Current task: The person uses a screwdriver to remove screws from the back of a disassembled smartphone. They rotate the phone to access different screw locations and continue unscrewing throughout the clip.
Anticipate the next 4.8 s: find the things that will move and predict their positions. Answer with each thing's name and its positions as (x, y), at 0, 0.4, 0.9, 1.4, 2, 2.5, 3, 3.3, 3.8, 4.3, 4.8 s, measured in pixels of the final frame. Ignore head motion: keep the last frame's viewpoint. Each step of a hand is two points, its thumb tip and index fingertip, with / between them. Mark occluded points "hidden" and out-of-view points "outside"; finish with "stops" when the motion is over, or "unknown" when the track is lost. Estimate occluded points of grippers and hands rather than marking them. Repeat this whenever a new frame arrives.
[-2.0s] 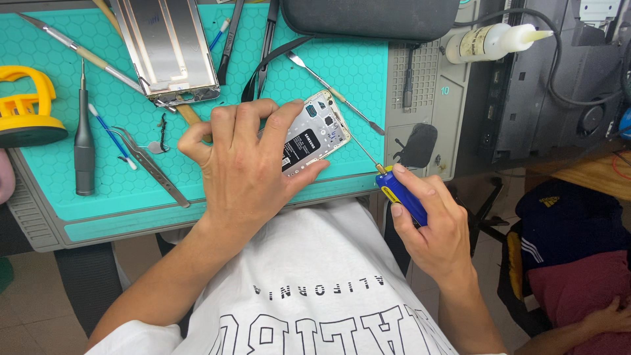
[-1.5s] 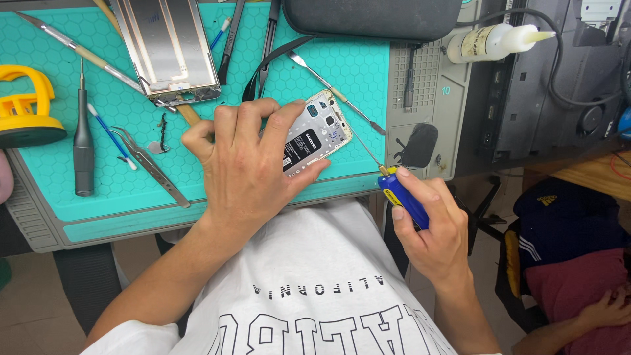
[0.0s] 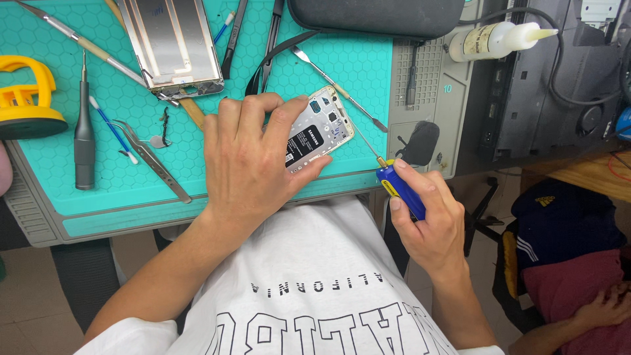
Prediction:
disassembled smartphone with black battery: (302, 141) (302, 140) (268, 142) stops
blue and yellow electric screwdriver: (398, 187) (398, 187) (421, 172) (409, 171) (408, 171) (407, 171) (403, 174) (409, 168) (417, 160) stops
left hand: (333, 150)/(300, 100) (333, 150)/(299, 100) (275, 165)/(284, 114) (266, 163)/(285, 116) stops
right hand: (396, 196)/(400, 166) (395, 194)/(400, 164) (423, 187)/(420, 146) (420, 178)/(394, 155) (417, 176)/(393, 154) (420, 178)/(391, 155) (415, 177)/(385, 158) (422, 173)/(393, 150) (426, 165)/(401, 142) stops

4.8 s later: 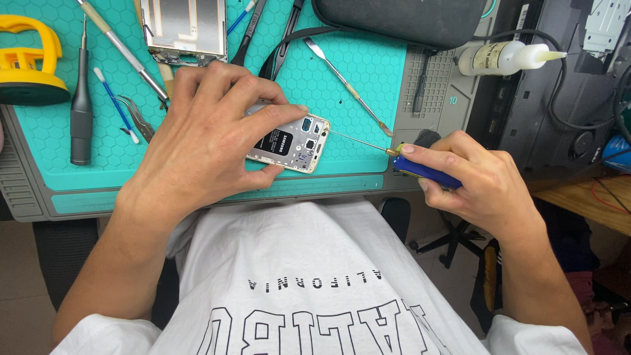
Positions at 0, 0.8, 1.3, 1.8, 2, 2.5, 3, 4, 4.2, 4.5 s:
disassembled smartphone with black battery: (275, 137) (275, 136) (275, 131) (263, 131) (264, 134) (263, 137) (263, 138) (261, 136) stops
blue and yellow electric screwdriver: (421, 168) (420, 170) (410, 187) (400, 192) (391, 198) (394, 199) (394, 199) (389, 191) (391, 191) (407, 175)
left hand: (274, 157)/(299, 108) (273, 156)/(297, 111) (314, 154)/(301, 161) (216, 120)/(197, 70) (241, 164)/(230, 99) (248, 160)/(230, 100) (248, 163)/(231, 99) (300, 160)/(284, 163) (290, 155)/(267, 156) (153, 84)/(163, 86)
right hand: (431, 172)/(408, 147) (424, 181)/(409, 151) (414, 195)/(399, 168) (407, 199)/(385, 173) (399, 205)/(375, 177) (402, 205)/(377, 180) (402, 203)/(377, 180) (389, 203)/(378, 169) (389, 202)/(379, 170) (399, 190)/(409, 153)

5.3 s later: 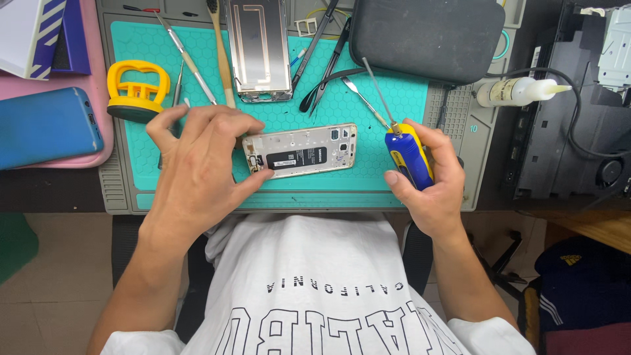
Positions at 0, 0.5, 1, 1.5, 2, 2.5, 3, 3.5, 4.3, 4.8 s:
disassembled smartphone with black battery: (300, 151) (319, 156) (354, 127) (337, 150) (327, 159) (321, 158) stops
blue and yellow electric screwdriver: (406, 152) (390, 140) (410, 127) (428, 163) (446, 193) (441, 194) (443, 191) (443, 189) (441, 193) (440, 194)
left hand: (273, 174)/(251, 128) (315, 150)/(324, 81) (372, 169)/(323, 89) (300, 172)/(358, 129) (321, 182)/(341, 141) (323, 185)/(336, 141) (324, 184)/(329, 144) (322, 187)/(326, 146) (321, 187)/(323, 148) (321, 187)/(320, 150)
right hand: (389, 172)/(409, 128) (353, 160)/(388, 134) (368, 136)/(398, 119) (429, 174)/(436, 149) (452, 209)/(442, 176) (450, 208)/(421, 171) (454, 203)/(423, 170) (452, 201)/(423, 167) (450, 202)/(422, 171) (451, 202)/(421, 172)

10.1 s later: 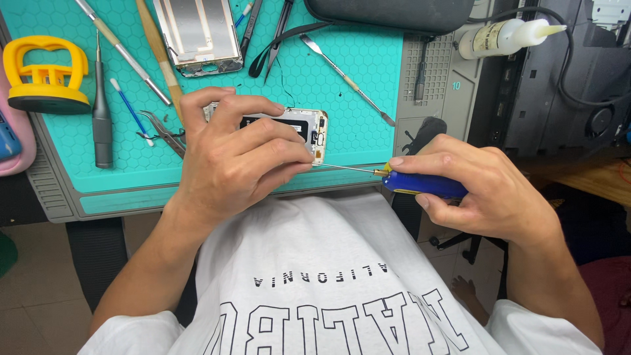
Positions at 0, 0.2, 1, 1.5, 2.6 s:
disassembled smartphone with black battery: (273, 133) (273, 133) (271, 136) (269, 135) (298, 144)
blue and yellow electric screwdriver: (415, 182) (412, 181) (412, 147) (413, 142) (429, 161)
left hand: (313, 151)/(305, 155) (305, 144)/(290, 152) (295, 170)/(293, 115) (283, 185)/(288, 108) (283, 169)/(278, 101)
right hand: (421, 192)/(400, 163) (420, 189)/(394, 163) (418, 157)/(395, 123) (419, 154)/(397, 119) (436, 175)/(414, 138)

